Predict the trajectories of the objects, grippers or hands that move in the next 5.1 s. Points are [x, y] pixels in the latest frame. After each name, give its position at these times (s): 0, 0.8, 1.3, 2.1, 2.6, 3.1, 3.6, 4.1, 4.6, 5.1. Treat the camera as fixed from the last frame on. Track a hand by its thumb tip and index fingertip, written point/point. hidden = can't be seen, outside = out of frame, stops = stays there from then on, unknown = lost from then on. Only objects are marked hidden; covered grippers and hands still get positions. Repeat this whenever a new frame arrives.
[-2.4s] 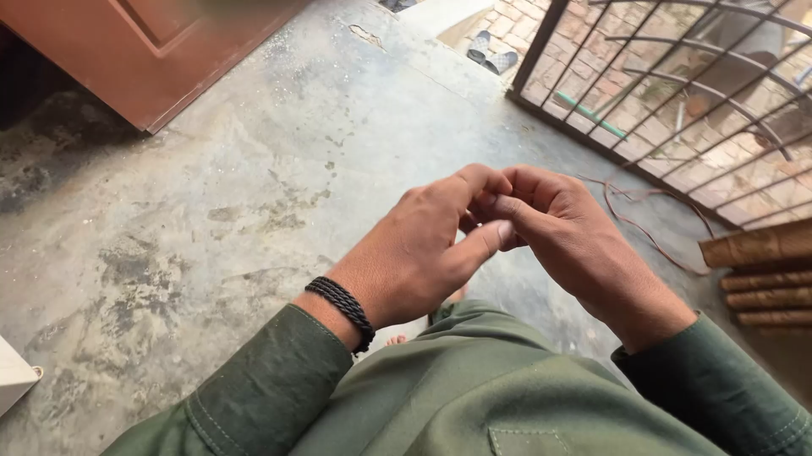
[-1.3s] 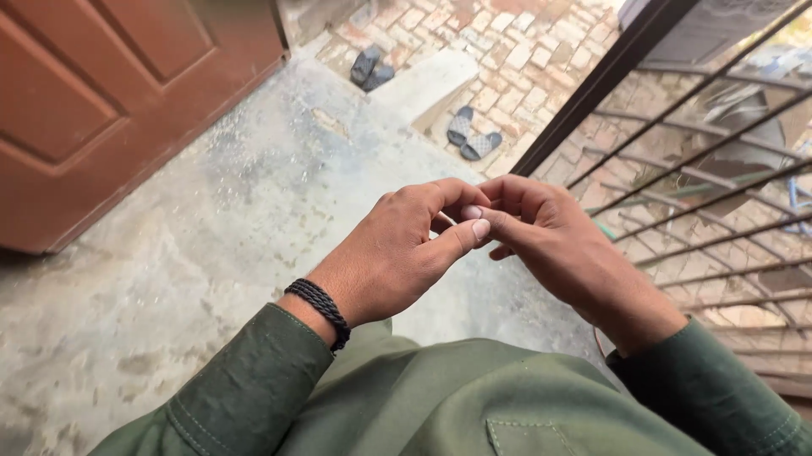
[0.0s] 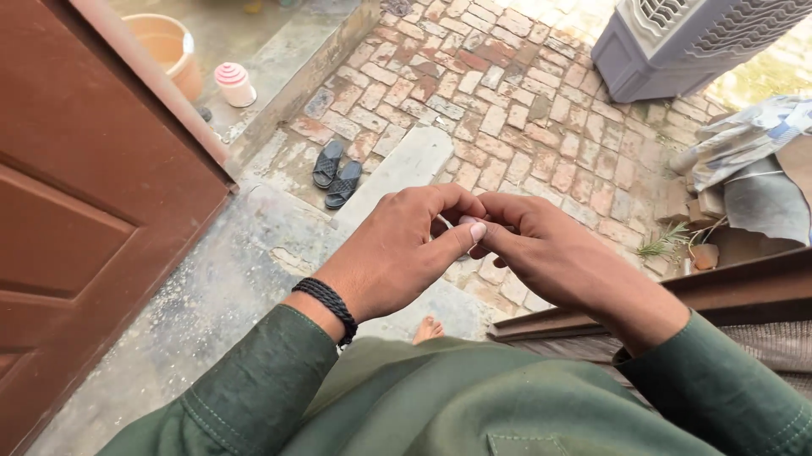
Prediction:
left hand: [478, 229]/[478, 229] [507, 24]/[504, 40] outside/[470, 20] [510, 21]/[509, 37] [512, 35]/[507, 47] [480, 42]/[470, 54] [470, 43]/[462, 59] [485, 77]/[480, 86] [512, 95]/[509, 102] [517, 103]/[514, 109]
right hand: [470, 229]/[451, 231] [503, 42]/[487, 61] [471, 25]/[462, 41] [510, 38]/[503, 53] [523, 29]/[510, 40] [488, 14]/[475, 30] [477, 32]/[467, 51] [491, 60]/[484, 77] [514, 72]/[508, 90] [521, 80]/[514, 98]

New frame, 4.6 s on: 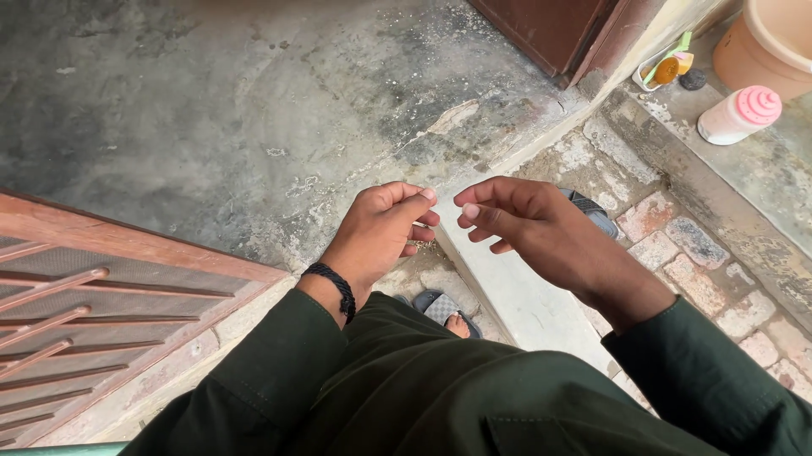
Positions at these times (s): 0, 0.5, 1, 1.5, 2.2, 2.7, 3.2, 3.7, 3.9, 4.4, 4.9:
left hand: [431, 194]/[438, 211] [404, 182]/[414, 204] [328, 179]/[346, 201] [411, 238]/[419, 257] outside outside outside outside outside outside unknown
right hand: [474, 212]/[455, 209] [451, 219]/[437, 216] [347, 212]/[345, 209] [396, 289]/[395, 277] outside outside outside unknown

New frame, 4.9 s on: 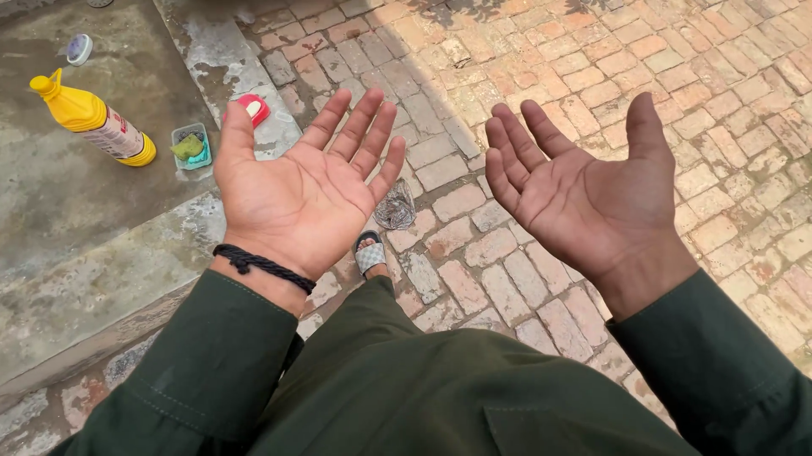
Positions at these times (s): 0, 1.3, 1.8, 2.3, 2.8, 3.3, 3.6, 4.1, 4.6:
left hand: [232, 93]/[346, 94] outside outside outside outside outside outside outside outside
right hand: [648, 95]/[523, 105] outside outside outside outside outside outside outside outside

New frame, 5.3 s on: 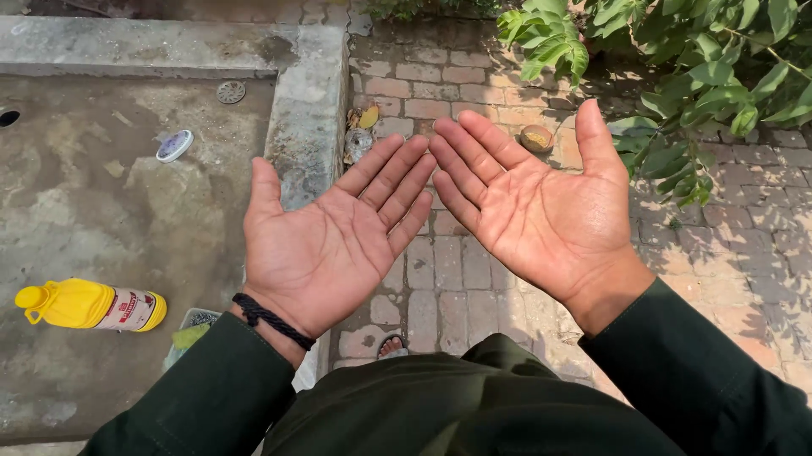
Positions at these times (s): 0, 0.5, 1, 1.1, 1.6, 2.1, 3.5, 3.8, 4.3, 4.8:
left hand: [248, 149]/[401, 138] [243, 7]/outside outside outside outside outside outside outside outside outside
right hand: [594, 95]/[461, 115] outside outside outside outside outside outside outside outside outside

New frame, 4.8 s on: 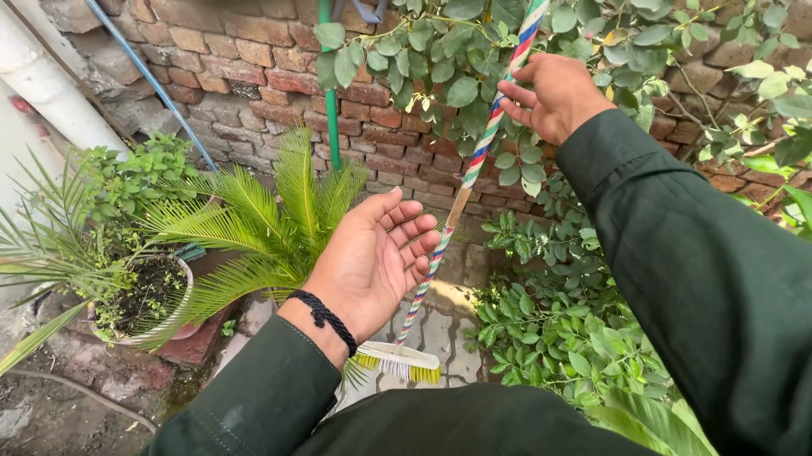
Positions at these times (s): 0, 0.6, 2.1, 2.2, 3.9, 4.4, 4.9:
broom with striped handle and yellow bristles: [462, 196] [454, 210] [445, 354] [425, 325] hidden hidden hidden
left hand: [394, 191]/[409, 210] [368, 209]/[380, 219] outside outside outside unknown
right hand: [521, 72]/[526, 57] [484, 88]/[489, 99] [615, 323]/[606, 326] [524, 293]/[519, 296] unknown

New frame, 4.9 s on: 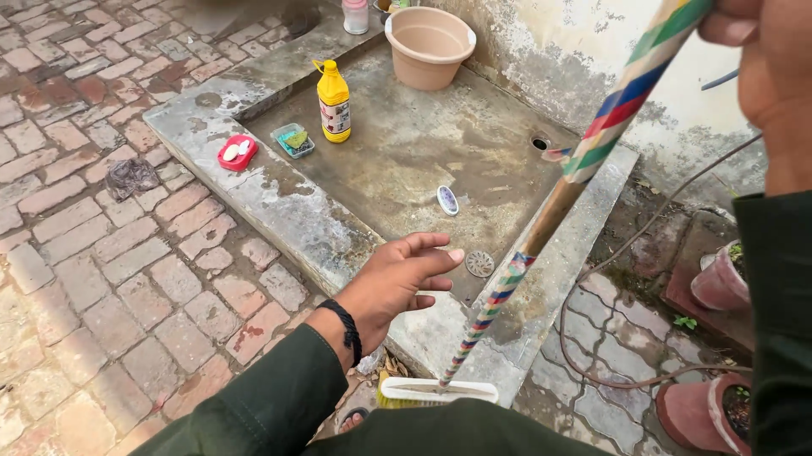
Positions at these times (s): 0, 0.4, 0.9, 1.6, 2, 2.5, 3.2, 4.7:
broom with striped handle and yellow bristles: hidden [340, 171] [198, 150] [28, 37] outside outside outside outside
left hand: [453, 252]/[449, 246] [364, 229]/[355, 208] [211, 182]/[209, 177] [43, 80]/[27, 59] outside outside outside outside

